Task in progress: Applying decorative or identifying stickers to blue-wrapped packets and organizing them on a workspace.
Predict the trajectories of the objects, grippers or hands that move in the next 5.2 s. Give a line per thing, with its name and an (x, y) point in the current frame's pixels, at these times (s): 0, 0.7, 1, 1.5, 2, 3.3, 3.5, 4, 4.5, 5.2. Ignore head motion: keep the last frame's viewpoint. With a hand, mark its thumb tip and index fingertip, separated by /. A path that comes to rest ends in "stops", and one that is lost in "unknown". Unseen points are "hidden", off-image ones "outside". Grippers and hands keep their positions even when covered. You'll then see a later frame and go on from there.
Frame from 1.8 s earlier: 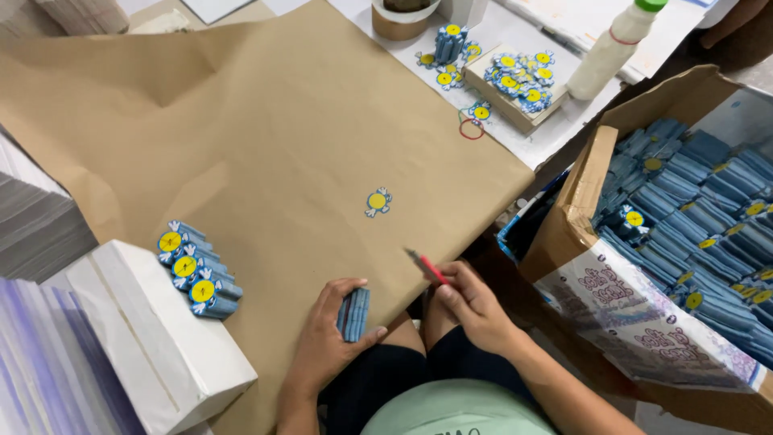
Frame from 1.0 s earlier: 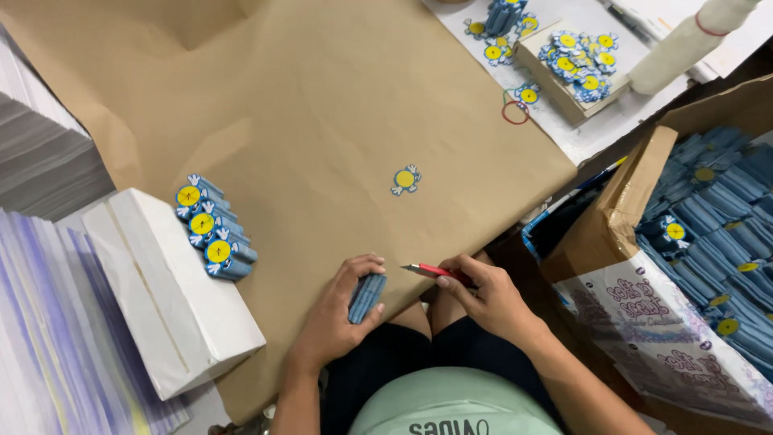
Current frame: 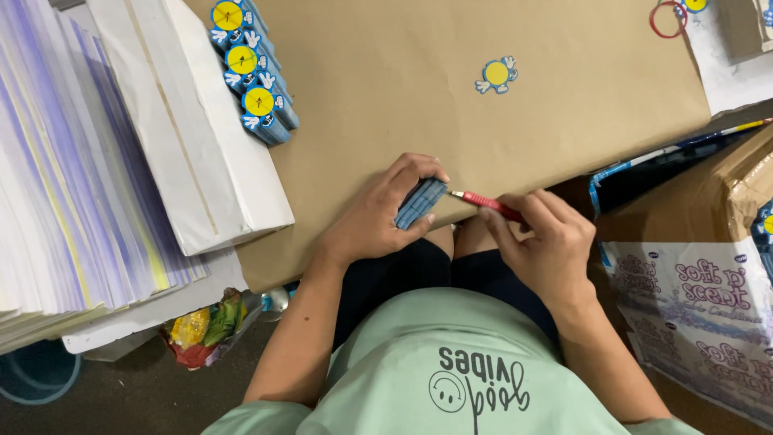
red utility knife: (495, 207) (486, 213) (485, 212) (508, 196) (516, 144) (534, 104) stops
blue bundle of cartoon clock cutouts: (420, 204) (419, 204) (421, 202) (420, 203) (424, 204) (407, 206) (406, 209) (485, 328) (418, 201) (419, 199)
left hand: (430, 219)/(441, 178) (428, 219)/(439, 178) (429, 219)/(439, 178) (430, 225)/(440, 167) (434, 225)/(430, 174) (401, 213)/(396, 189) (405, 215)/(400, 190) (450, 345)/(466, 317) (424, 222)/(415, 191) (423, 218)/(417, 183)
right hand: (485, 204)/(500, 202) (480, 206)/(495, 204) (479, 208)/(494, 206) (495, 201)/(511, 196) (522, 154)/(524, 136) (424, 212)/(420, 189) (423, 219)/(419, 182) (492, 331)/(497, 298) (481, 181)/(481, 130) (434, 221)/(429, 164)

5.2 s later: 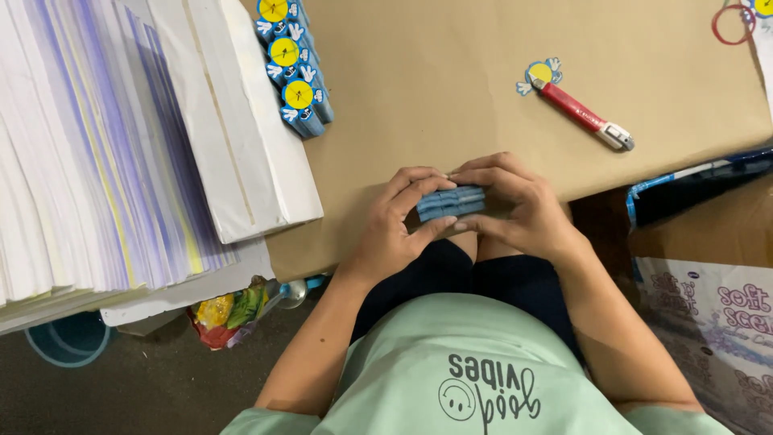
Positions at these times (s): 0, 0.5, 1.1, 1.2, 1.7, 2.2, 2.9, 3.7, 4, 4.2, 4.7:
blue bundle of cartoon clock cutouts: (451, 203) (451, 200) (454, 209) (451, 183) (457, 202) (444, 199) (338, 176) (308, 155) stops
left hand: (453, 222)/(450, 188) (448, 227)/(442, 189) (448, 224)/(438, 177) (447, 220)/(434, 164) (431, 223)/(439, 164) (422, 194)/(428, 176) (364, 219)/(424, 224) (413, 257)/(441, 264) (408, 240)/(421, 232) (412, 244)/(420, 234) (416, 249)/(423, 240)
right hand: (464, 226)/(464, 169) (462, 225)/(462, 184) (461, 227)/(462, 180) (461, 225)/(465, 164) (468, 219)/(457, 166) (460, 228)/(469, 170) (375, 195)/(379, 121) (345, 180)/(346, 118) (342, 178)/(342, 124) stops

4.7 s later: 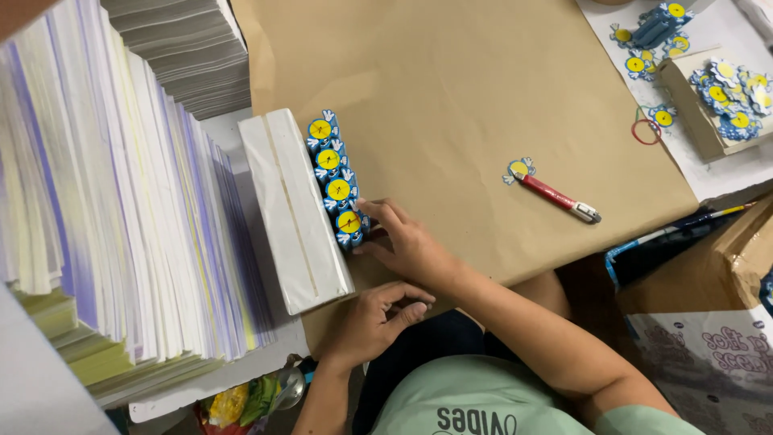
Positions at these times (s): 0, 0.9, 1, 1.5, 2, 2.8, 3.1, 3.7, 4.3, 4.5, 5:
red utility knife: (557, 197) (557, 197) (557, 197) (557, 197) (557, 197) (557, 197) (557, 197) (557, 197) (557, 197) (525, 193) (576, 164)
blue bundle of cartoon clock cutouts: (351, 226) (349, 225) (349, 225) (338, 213) stops
single yellow and blue cartoon sticker: (519, 169) (519, 169) (519, 169) (519, 169) (519, 169) (519, 169) (519, 169) (519, 169) (519, 169) (519, 169) (494, 169)
left hand: (426, 308)/(430, 300) (428, 312)/(431, 302) (427, 311)/(430, 301) (419, 303)/(424, 297) (415, 305)/(423, 298) (447, 363)/(457, 349) (443, 379)/(452, 367) (445, 375)/(449, 355) (488, 342)/(484, 322) (489, 323)/(487, 311) (490, 193)/(484, 165)
right hand: (361, 250)/(359, 206) (363, 248)/(369, 207) (363, 248)/(368, 206) (365, 242)/(365, 198) (374, 237)/(366, 205) (413, 232)/(412, 223) (408, 242)/(406, 231) (401, 261)/(397, 241) (476, 272)/(501, 214) (530, 212)/(549, 187) (579, 176)/(592, 170)

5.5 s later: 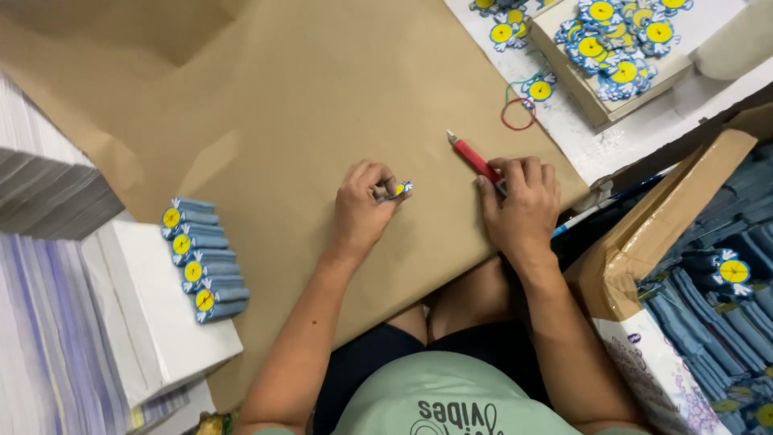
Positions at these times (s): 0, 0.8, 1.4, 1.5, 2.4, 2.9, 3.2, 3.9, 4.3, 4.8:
red utility knife: (481, 164) (511, 190) (498, 161) stops
single yellow and blue cartoon sticker: (397, 190) (579, 87) hidden hidden hidden hidden hidden hidden hidden hidden
blue bundle of cutouts with dark band: hidden hidden hidden hidden (608, 285) (360, 295) (360, 294) (362, 298) (361, 302) (356, 301)
left hand: (406, 198)/(389, 189) (574, 129)/(604, 91) (486, 261)/(503, 242) (476, 263)/(490, 246) (433, 311)/(436, 275) (357, 315)/(345, 281) (357, 314)/(348, 277) (354, 328)/(343, 281) (357, 321)/(347, 282) (355, 319)/(327, 274)
right hand: (480, 182)/(493, 169) (506, 194)/(522, 175) (575, 337)/(613, 347) (657, 360)/(691, 368) (633, 315)/(644, 259) (378, 307)/(369, 276) (382, 306)/(369, 274) (388, 308)/(370, 274) (384, 308)/(368, 276) (356, 305)/(352, 286)

